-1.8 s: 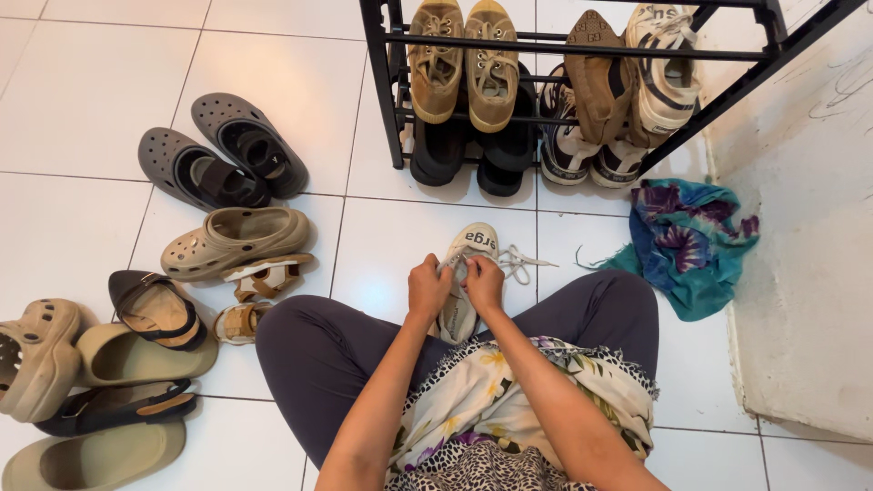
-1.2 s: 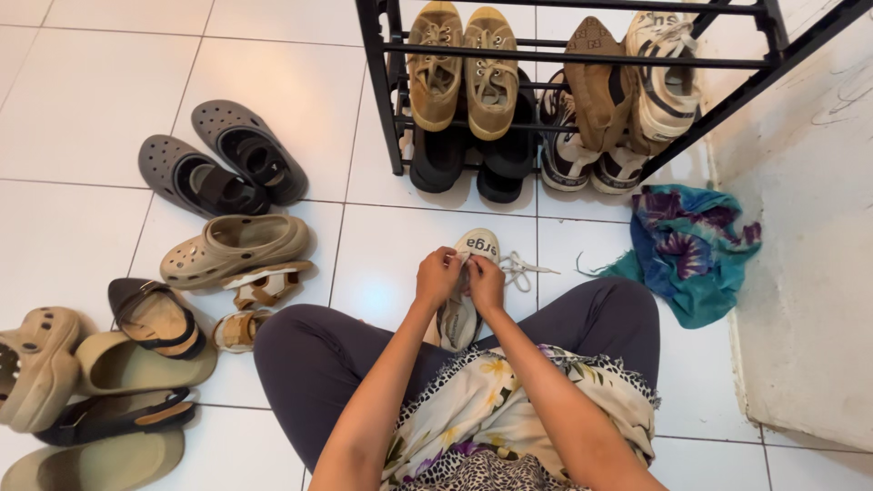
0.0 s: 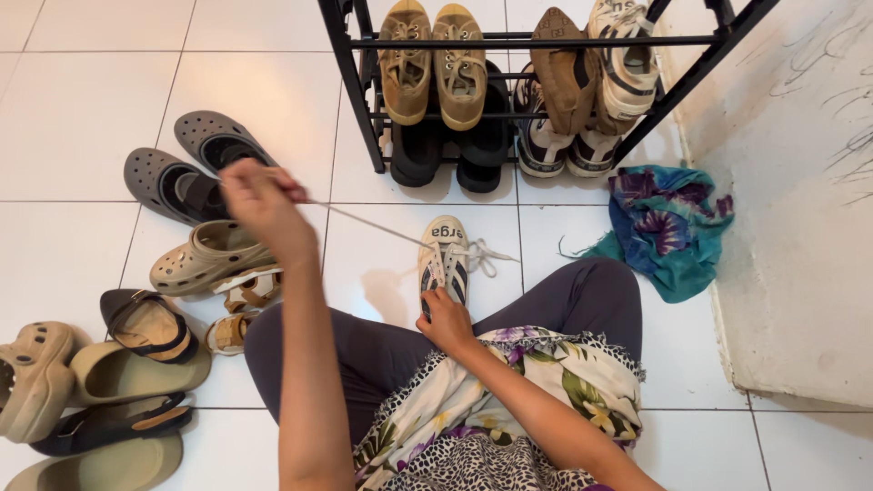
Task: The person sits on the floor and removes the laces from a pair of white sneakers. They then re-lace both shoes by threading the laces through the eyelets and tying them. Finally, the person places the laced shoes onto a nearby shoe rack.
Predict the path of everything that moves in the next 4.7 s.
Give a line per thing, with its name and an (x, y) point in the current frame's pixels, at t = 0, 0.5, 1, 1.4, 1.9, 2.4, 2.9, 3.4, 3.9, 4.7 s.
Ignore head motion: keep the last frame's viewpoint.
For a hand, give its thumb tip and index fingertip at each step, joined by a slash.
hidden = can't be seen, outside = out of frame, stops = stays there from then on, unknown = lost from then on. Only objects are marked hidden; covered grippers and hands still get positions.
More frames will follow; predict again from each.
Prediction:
white sneaker with black stripes: (443, 269) (438, 286) (438, 286) (438, 286) (438, 286) (438, 286) (440, 283) (440, 280) (443, 287) (443, 287)
white shoelace: (423, 244) (421, 252) (421, 259) (417, 280) (426, 256) (432, 263) (444, 263) (443, 264) (440, 264) (447, 264)
left hand: (243, 158)/(262, 166) (178, 176)/(198, 183) (185, 206)/(201, 214) (216, 161)/(230, 167) (418, 106)/(427, 88) (381, 126)/(393, 131) (429, 270)/(428, 251) (426, 268)/(419, 255) (388, 199)/(395, 210) (466, 109)/(456, 83)
right hand: (422, 314)/(424, 297) (473, 269)/(477, 258) (504, 217)/(498, 224) (626, 132)/(602, 157) (464, 116)/(461, 81) (495, 137)/(486, 118) (441, 277)/(449, 281) (433, 282)/(449, 285) (476, 211)/(468, 203) (499, 106)/(489, 96)

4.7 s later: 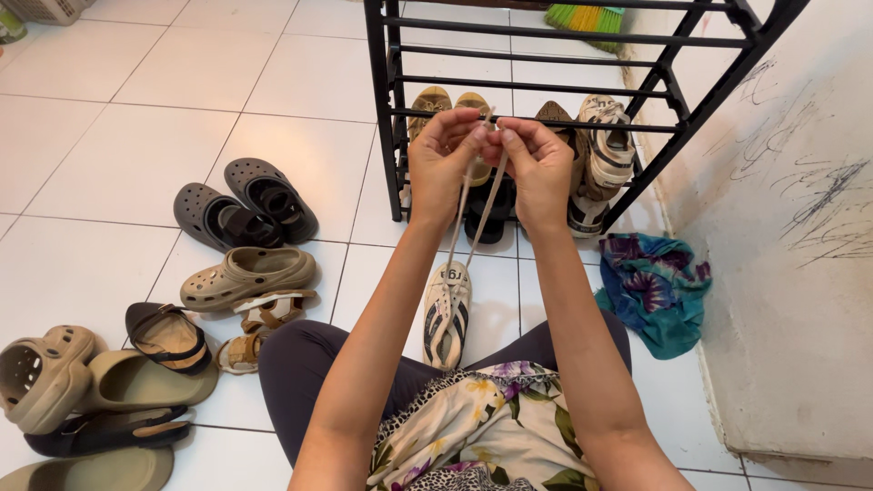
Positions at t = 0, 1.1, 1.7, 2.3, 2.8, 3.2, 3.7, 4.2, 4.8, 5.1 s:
white sneaker with black stripes: (446, 315) (446, 315) (442, 299) (446, 296) (431, 295) (432, 301) (437, 296) stops
white shoelace: (457, 252) (439, 271) (449, 290) (452, 287) (443, 278) (440, 278) (444, 283) (451, 283) (448, 258) (443, 250)
left hand: (483, 129)/(477, 111) (391, 216)/(395, 214) (451, 300)/(433, 280) (444, 292)/(446, 278) (443, 292)/(424, 284) (434, 289)/(427, 284) (443, 289)/(441, 276) (445, 285)/(446, 286) (443, 248)/(438, 248) (443, 310)/(428, 297)
right hand: (507, 129)/(500, 122) (522, 208)/(521, 207) (461, 289)/(459, 290) (463, 288)/(466, 289) (457, 286)/(459, 285) (454, 282)/(456, 281) (453, 280)/(455, 279) (455, 284)/(457, 283) (458, 243)/(456, 241) (469, 208)/(464, 207)

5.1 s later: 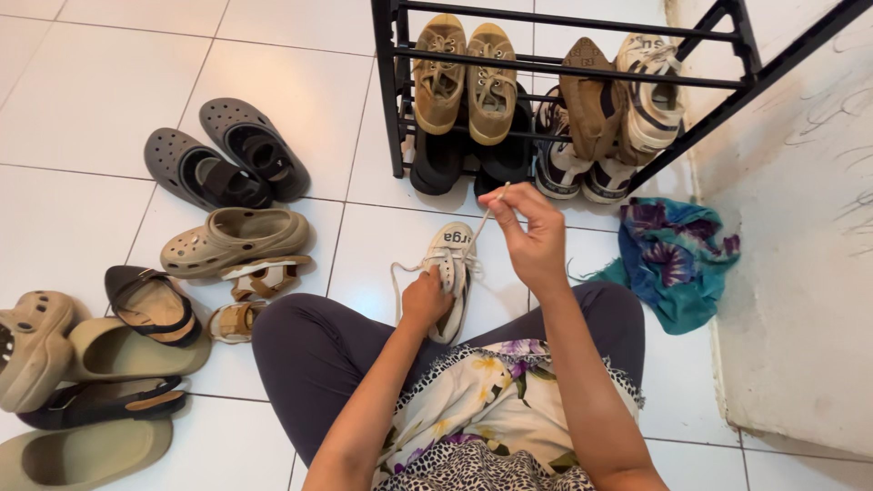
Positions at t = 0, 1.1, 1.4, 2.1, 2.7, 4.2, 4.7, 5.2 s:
white shoelace: (461, 252) (462, 273) (450, 260) (442, 255) (442, 254) (391, 223) (419, 259) (422, 233)
left hand: (451, 293)/(435, 278) (415, 259)/(416, 255) (425, 267)/(430, 258) (437, 266)/(439, 252) (428, 266)/(433, 254) (313, 150)/(322, 156) (366, 270)/(391, 266) (360, 155)/(363, 127)
right hand: (493, 204)/(487, 202) (551, 207)/(548, 205) (478, 251)/(478, 249) (457, 252)/(457, 250) (452, 256)/(452, 253) (436, 299)/(446, 307) (440, 304)/(446, 306) (465, 243)/(460, 241)

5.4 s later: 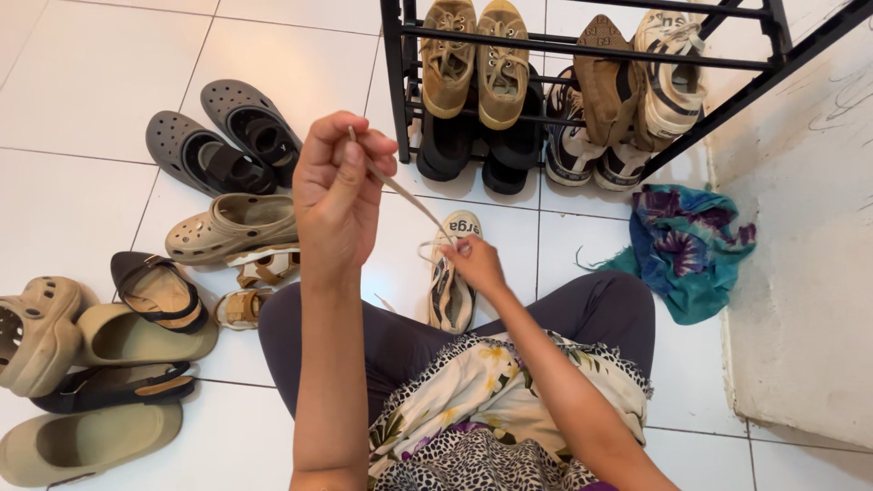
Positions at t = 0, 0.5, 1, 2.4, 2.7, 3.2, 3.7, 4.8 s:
white shoelace: (436, 228) (446, 243) (441, 247) (459, 248) (463, 240) (452, 244) (455, 240) (473, 241)
left hand: (352, 144)/(359, 118) (446, 210)/(450, 205) (453, 263)/(445, 253) (448, 262)/(453, 256) (446, 260)/(451, 255) (443, 256)/(438, 252) (436, 256)/(432, 240) (455, 267)/(445, 254)
right hand: (444, 250)/(456, 249) (463, 264)/(470, 258) (472, 250)/(467, 247) (477, 262)/(482, 263) (529, 219)/(519, 229) (457, 246)/(457, 241) (498, 225)/(496, 230) (536, 217)/(536, 214)

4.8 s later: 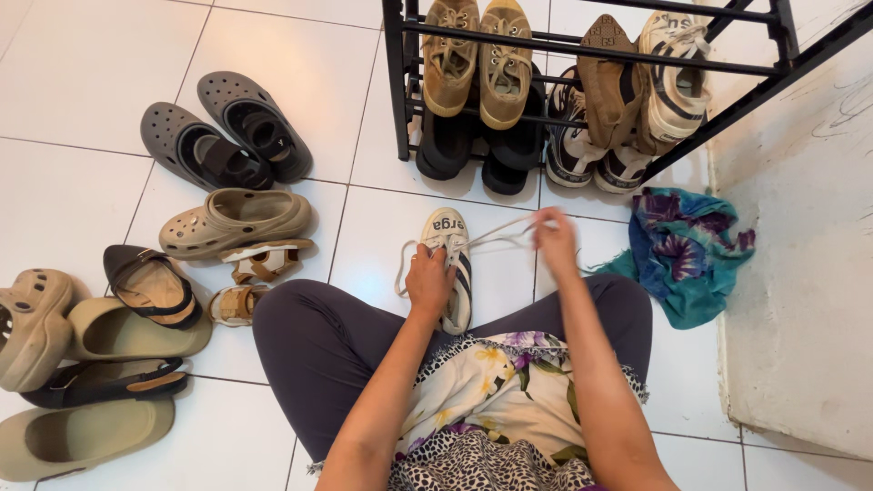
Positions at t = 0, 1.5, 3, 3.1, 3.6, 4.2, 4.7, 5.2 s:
white sneaker with black stripes: (447, 270) (447, 264) (452, 291) (452, 291) (450, 279) (462, 324) stops
white shoelace: (472, 243) (465, 244) (466, 267) (459, 254) (441, 236) (456, 276) (476, 249) (471, 231)
left hand: (454, 268)/(443, 256) (436, 240)/(434, 240) (477, 108)/(485, 93) (469, 107)/(477, 94) (385, 72)/(391, 51) (433, 64)/(434, 37) (511, 93)/(516, 74) (517, 64)/(521, 55)
right hand: (537, 219)/(537, 217) (560, 210)/(556, 205) (461, 204)/(461, 205) (442, 244)/(451, 245) (442, 259)/(457, 266) (536, 95)/(525, 122) (521, 97)/(502, 109) (489, 149)/(477, 140)

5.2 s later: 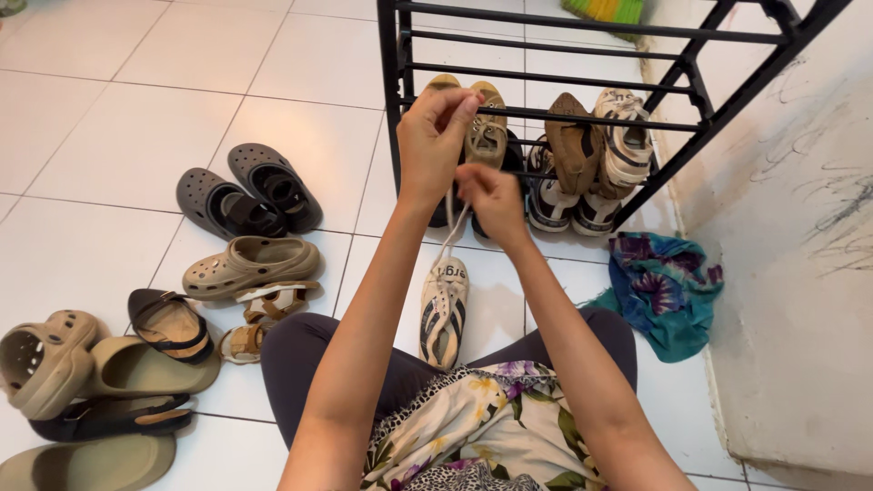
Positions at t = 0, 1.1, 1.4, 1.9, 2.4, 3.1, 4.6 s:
white sneaker with black stripes: (443, 314) (440, 310) (439, 312) (437, 302) (437, 302) (444, 301) (445, 296)
white shoelace: (449, 239) (454, 230) (452, 236) (447, 246) (438, 269) (444, 282) (380, 252)
left hand: (473, 103)/(476, 98) (478, 101)/(489, 98) (463, 102)/(475, 95) (470, 115)/(478, 106) (271, 146)/(275, 149) (444, 293)/(433, 279) (302, 243)/(309, 248)
right hand: (462, 174)/(452, 168) (453, 284)/(453, 283) (456, 280)/(458, 283) (478, 130)/(475, 120) (595, 163)/(593, 168) (452, 283)/(456, 284) (442, 314)/(443, 311)

